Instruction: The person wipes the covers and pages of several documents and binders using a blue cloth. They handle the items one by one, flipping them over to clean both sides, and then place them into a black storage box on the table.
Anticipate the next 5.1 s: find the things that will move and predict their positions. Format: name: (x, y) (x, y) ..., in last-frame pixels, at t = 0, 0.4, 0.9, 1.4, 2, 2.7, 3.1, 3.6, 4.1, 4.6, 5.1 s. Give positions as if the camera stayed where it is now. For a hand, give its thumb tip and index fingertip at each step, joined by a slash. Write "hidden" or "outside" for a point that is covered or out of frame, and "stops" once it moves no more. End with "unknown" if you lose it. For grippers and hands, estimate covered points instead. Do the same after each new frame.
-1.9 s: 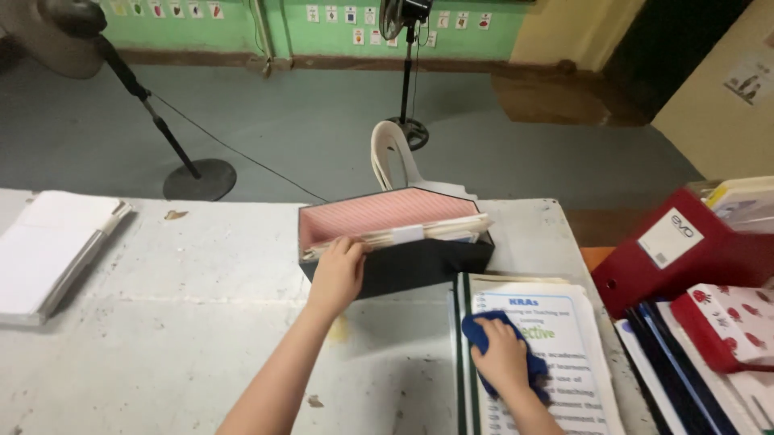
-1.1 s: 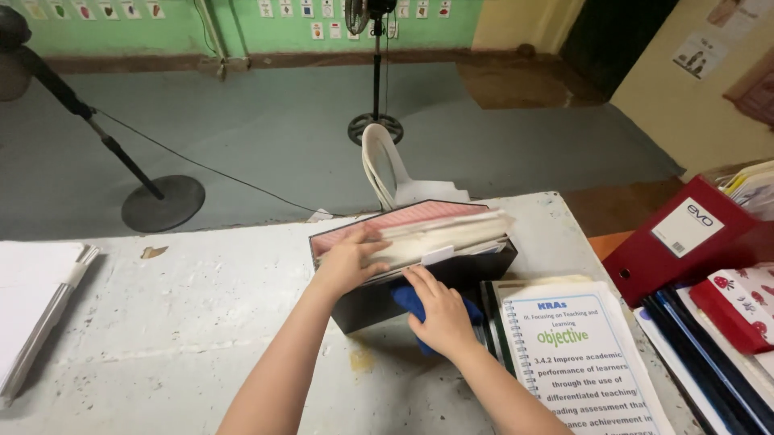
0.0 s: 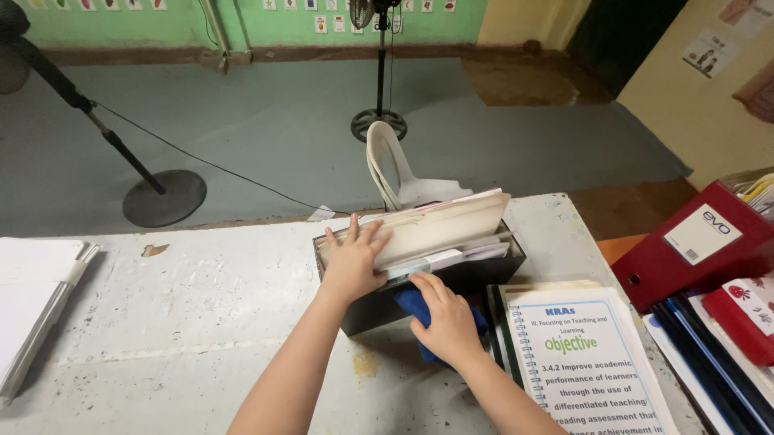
blue cloth: (435, 319) (434, 318) (431, 318) (433, 318) (432, 318) (434, 320) (438, 311) (449, 343) (447, 338) (441, 341) (433, 331)
banded bundle of blue and yellow report booklets: (441, 260) (441, 260) (441, 260) (441, 260) (441, 260) (444, 259) (433, 254) (442, 255) (442, 256) (439, 245) (434, 242)
left hand: (383, 277)/(389, 230) (398, 283)/(387, 266) (378, 289)/(380, 265) (384, 275)/(369, 247) (365, 254)/(387, 240) (405, 281)/(382, 271) (388, 269)/(381, 273) (403, 280)/(400, 270) (390, 289)/(387, 280) (381, 267)/(377, 258) (378, 265)/(380, 252)
right hand: (417, 318)/(410, 277) (417, 319)/(411, 277) (414, 319)/(410, 276) (413, 319)/(411, 276) (413, 319)/(411, 275) (414, 320)/(413, 277) (438, 297)/(456, 266) (425, 312)/(418, 280) (421, 307)/(413, 275) (415, 310)/(407, 283) (412, 306)/(405, 268)

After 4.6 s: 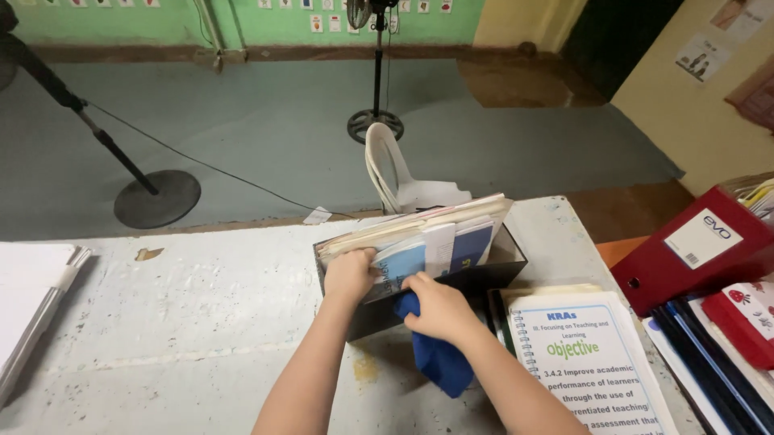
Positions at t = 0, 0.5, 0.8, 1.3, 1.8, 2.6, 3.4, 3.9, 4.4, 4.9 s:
blue cloth: (438, 348) (430, 338) (430, 321) (430, 329) (431, 326) (540, 423) outside outside outside (623, 433)
banded bundle of blue and yellow report booklets: (435, 250) (431, 248) (442, 247) (459, 251) (452, 245) (472, 329) (590, 416) (602, 430) outside (604, 428)
left hand: (376, 273)/(372, 264) (374, 271)/(376, 257) (375, 264)/(376, 252) (370, 271)/(380, 242) (340, 258)/(344, 227) (412, 337)/(404, 311) (512, 410)/(499, 401) (526, 428)/(502, 415) outside/(508, 421) (538, 434)/(503, 424)
right hand: (412, 317)/(404, 289) (409, 313)/(401, 274) (431, 296)/(433, 266) (432, 291)/(451, 267) (441, 273)/(455, 255) (533, 354)/(529, 341) (687, 410)/(669, 398) outside outside outside/(569, 427)

